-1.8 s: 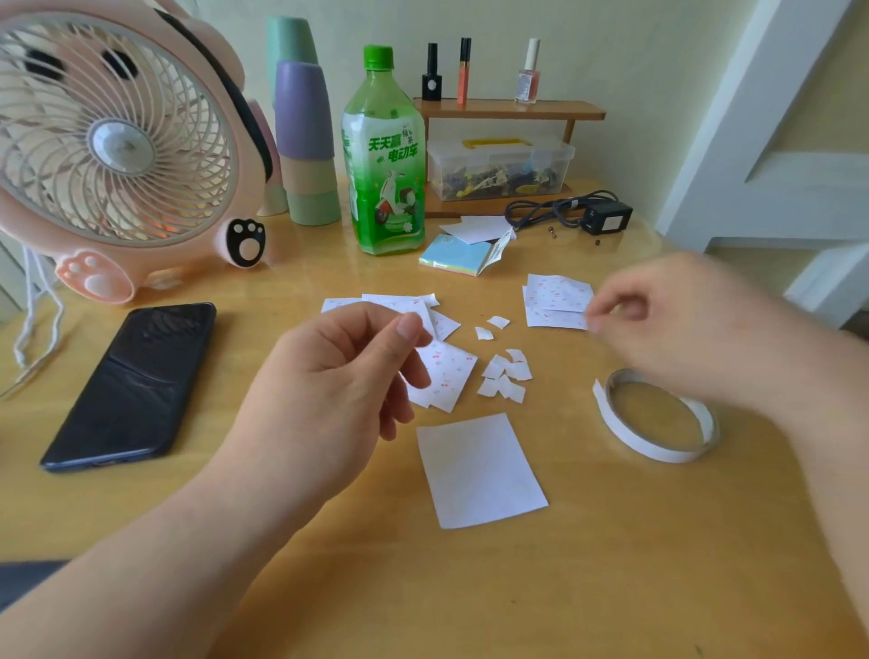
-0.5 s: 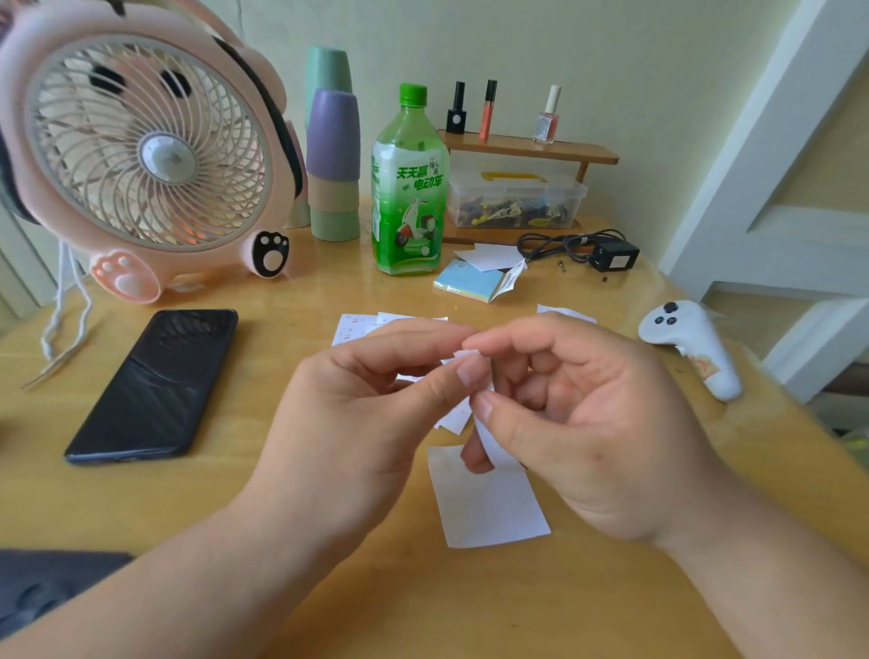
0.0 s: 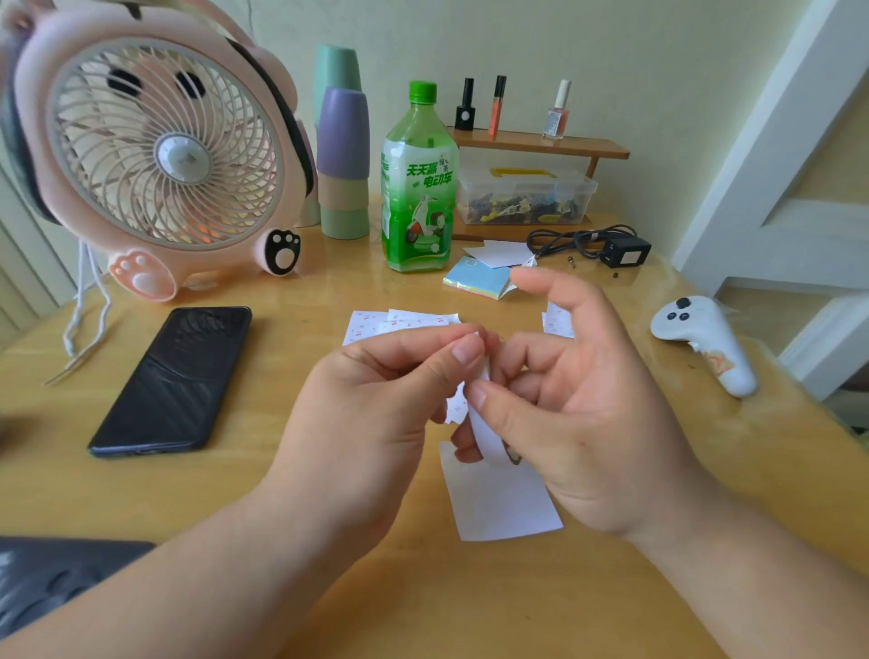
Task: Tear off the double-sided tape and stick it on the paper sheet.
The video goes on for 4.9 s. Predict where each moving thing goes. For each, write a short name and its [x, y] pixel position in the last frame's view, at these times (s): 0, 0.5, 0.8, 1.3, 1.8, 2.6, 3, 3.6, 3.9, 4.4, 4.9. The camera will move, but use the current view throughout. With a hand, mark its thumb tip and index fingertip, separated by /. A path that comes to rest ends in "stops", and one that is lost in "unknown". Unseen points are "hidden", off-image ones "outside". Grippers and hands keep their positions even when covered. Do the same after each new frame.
white double-sided tape roll: [489, 419] [483, 422] [482, 429] [488, 369] [494, 314] hidden hidden [692, 412] stops
small piece of white tape: hidden hidden hidden hidden hidden [488, 388] [497, 363] [503, 359] [504, 358] [505, 356] hidden
left hand: [480, 344]/[489, 336] [475, 349]/[484, 341] [473, 341]/[479, 348] [453, 352]/[461, 354] [415, 320]/[415, 318] [497, 411]/[507, 386] [490, 456]/[523, 363] [488, 469]/[535, 363] [487, 466]/[533, 360] [484, 465]/[530, 361] [470, 406]/[471, 345]
right hand: [468, 390]/[497, 289] [467, 362]/[456, 384] [463, 360]/[452, 377] [462, 371]/[464, 404] [508, 323]/[498, 338] [496, 380]/[517, 408] [504, 358]/[508, 396] [509, 353]/[505, 382] [503, 354]/[502, 383] [502, 368]/[505, 379] [571, 372]/[574, 382]

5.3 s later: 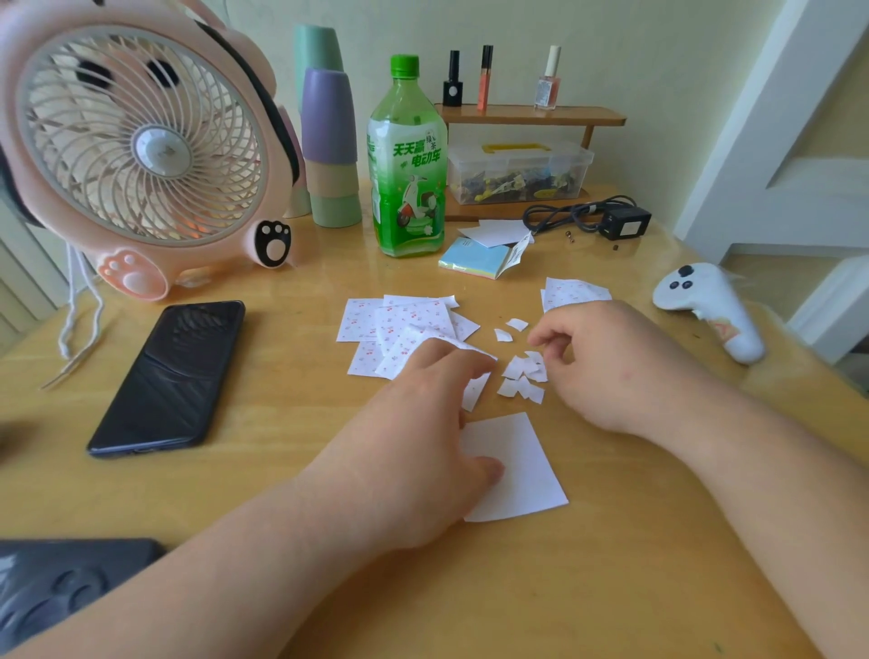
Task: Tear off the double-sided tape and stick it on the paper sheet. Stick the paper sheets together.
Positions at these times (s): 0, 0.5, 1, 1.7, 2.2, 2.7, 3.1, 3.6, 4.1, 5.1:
paper square with plain white back: [509, 466] [504, 467] [494, 449] [496, 435] [515, 368] [525, 366] [534, 369] [541, 370] [532, 360] [526, 391]
left hand: [508, 449]/[510, 348] [506, 452]/[504, 346] [469, 418]/[476, 340] [474, 385]/[463, 324] [467, 379]/[448, 322] [474, 376]/[487, 319] [492, 378]/[497, 322] [489, 385]/[511, 339] [486, 368]/[493, 373] [488, 388]/[458, 235]
right hand: [555, 349]/[524, 346] [494, 468]/[485, 385] [502, 405]/[501, 319] [494, 408]/[478, 281] [489, 381]/[463, 348] [504, 360]/[474, 352] [514, 363]/[473, 351] [508, 352]/[484, 366] [516, 315]/[492, 364] [479, 386]/[489, 388]

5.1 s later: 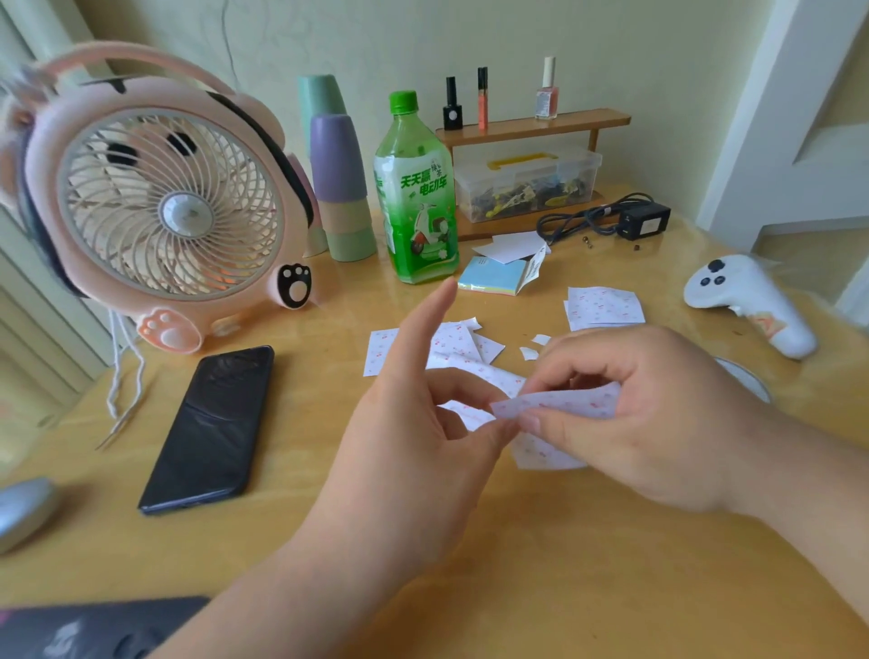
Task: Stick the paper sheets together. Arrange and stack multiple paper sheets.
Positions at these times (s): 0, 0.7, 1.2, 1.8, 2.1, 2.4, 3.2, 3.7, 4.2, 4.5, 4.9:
paper square with plain white back: [559, 420] [515, 432] [515, 385] [524, 486] [520, 494] [505, 488] [511, 509] [506, 517] stops
cherry-patterned paper square: hidden hidden hidden [477, 387] [477, 387] [477, 387] [484, 373] [504, 378] [516, 387] [538, 419] [519, 404]
left hand: [520, 417]/[471, 268] [437, 394]/[388, 294] [506, 383]/[506, 402] [491, 457]/[497, 457] [499, 456]/[505, 453] [468, 452]/[465, 459] [487, 436]/[485, 431] [464, 349]/[453, 334] [470, 365]/[477, 391] [503, 393]/[492, 426] [467, 376]/[478, 371]
right hand: [510, 417]/[521, 417] [513, 401]/[518, 426] [530, 385]/[493, 395] [555, 337]/[553, 307] [532, 390]/[530, 361] [495, 424]/[484, 360] [498, 407]/[495, 359] [509, 382]/[515, 373] [536, 345]/[530, 369] [514, 370]/[515, 359] [526, 372]/[515, 352]

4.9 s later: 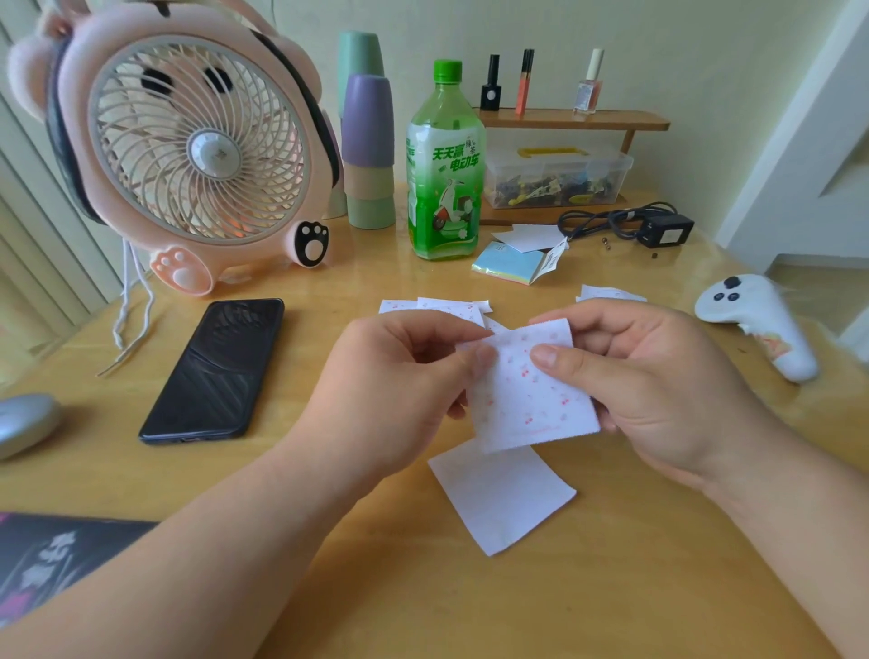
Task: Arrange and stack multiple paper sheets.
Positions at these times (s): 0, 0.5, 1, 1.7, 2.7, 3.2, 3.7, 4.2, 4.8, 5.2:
paper square with plain white back: [501, 490] [501, 490] [508, 485] [517, 379] [510, 357] [514, 352] [514, 322] [529, 331] [527, 337] [549, 369]
cherry-patterned paper square: [528, 385] [517, 352] [609, 317] [629, 326] [588, 392] [599, 410] [561, 378] [570, 397] [587, 390] [599, 397]
left hand: [480, 351]/[492, 347] [479, 353]/[478, 357] [508, 450]/[490, 382] [493, 347]/[490, 381] [491, 342]/[502, 369] [480, 358]/[473, 373] [482, 354]/[474, 363] [498, 353]/[494, 373] [513, 360]/[510, 354] [540, 349]/[555, 308]
right hand: [539, 355]/[531, 333] [537, 381]/[550, 318] [600, 303]/[608, 305] [627, 305]/[606, 302] [592, 378]/[573, 388] [599, 389]/[587, 392] [554, 363]/[553, 368] [566, 376]/[539, 378] [579, 363]/[538, 363] [581, 361]/[523, 377]

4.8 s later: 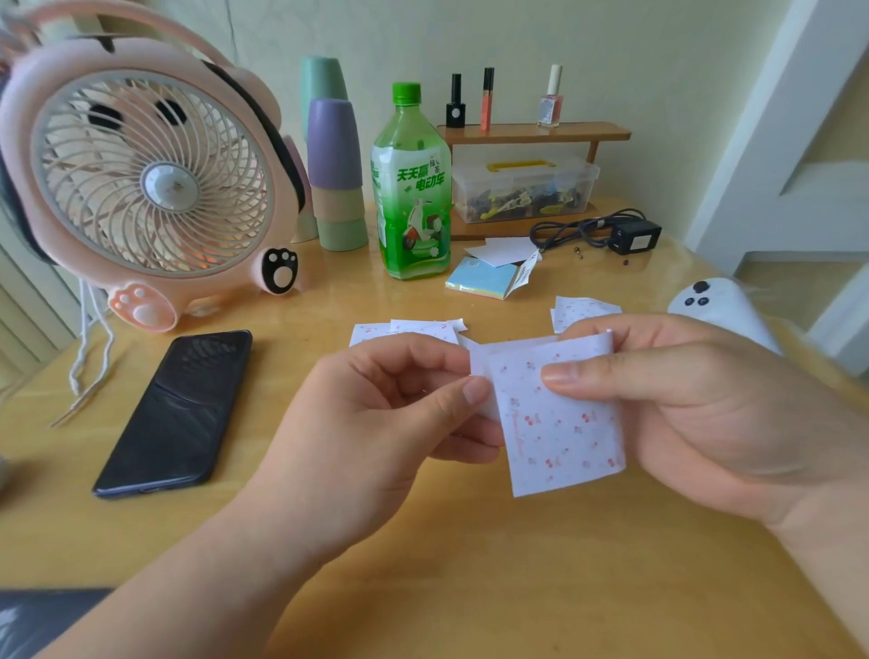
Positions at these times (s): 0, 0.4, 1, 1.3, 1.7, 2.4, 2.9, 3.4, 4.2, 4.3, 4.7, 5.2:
paper square with plain white back: [485, 370] [501, 411] [506, 424] [508, 430] [508, 435] hidden hidden [565, 390] hidden hidden hidden hidden
cherry-patterned paper square: [557, 414] [568, 424] [570, 426] [573, 432] [576, 433] [569, 437] [558, 440] [519, 366] [546, 355] [544, 370] [541, 400] [522, 412]
left hand: [477, 390]/[477, 381] [501, 380]/[515, 335] [495, 402]/[525, 349] [497, 404]/[527, 354] [499, 410]/[534, 360] [504, 415]/[519, 385] [481, 404]/[483, 406] [464, 387]/[469, 379] [448, 337]/[465, 372] [475, 359]/[483, 359] [487, 377]/[489, 370] [482, 369]/[486, 396]
right hand: [545, 388]/[509, 386] [545, 388]/[493, 403] [550, 399]/[520, 398] [548, 411]/[532, 387] [549, 413]/[522, 407] [541, 415]/[525, 413] [527, 415]/[498, 418] [616, 361]/[515, 371] [577, 331]/[527, 325] [566, 340]/[509, 331] [542, 355]/[502, 358] [510, 376]/[493, 388]

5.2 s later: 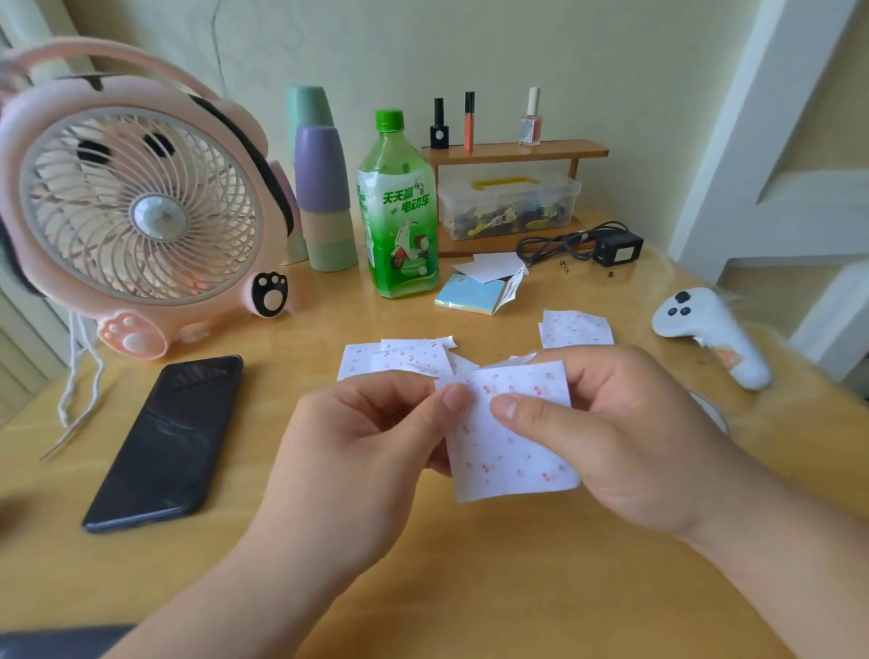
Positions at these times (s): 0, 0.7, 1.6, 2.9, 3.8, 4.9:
cherry-patterned paper square: [509, 431] [505, 414] [475, 394] [521, 431] [526, 450] [514, 467]
left hand: [468, 390]/[474, 416] [466, 399]/[429, 331] [464, 394]/[471, 395] [481, 412]/[493, 444] [507, 397]/[492, 464] [479, 401]/[493, 435]
right hand: [496, 396]/[481, 407] [507, 384]/[567, 422] [500, 396]/[516, 410] [500, 397]/[505, 389] [495, 386]/[498, 408] [494, 399]/[482, 389]

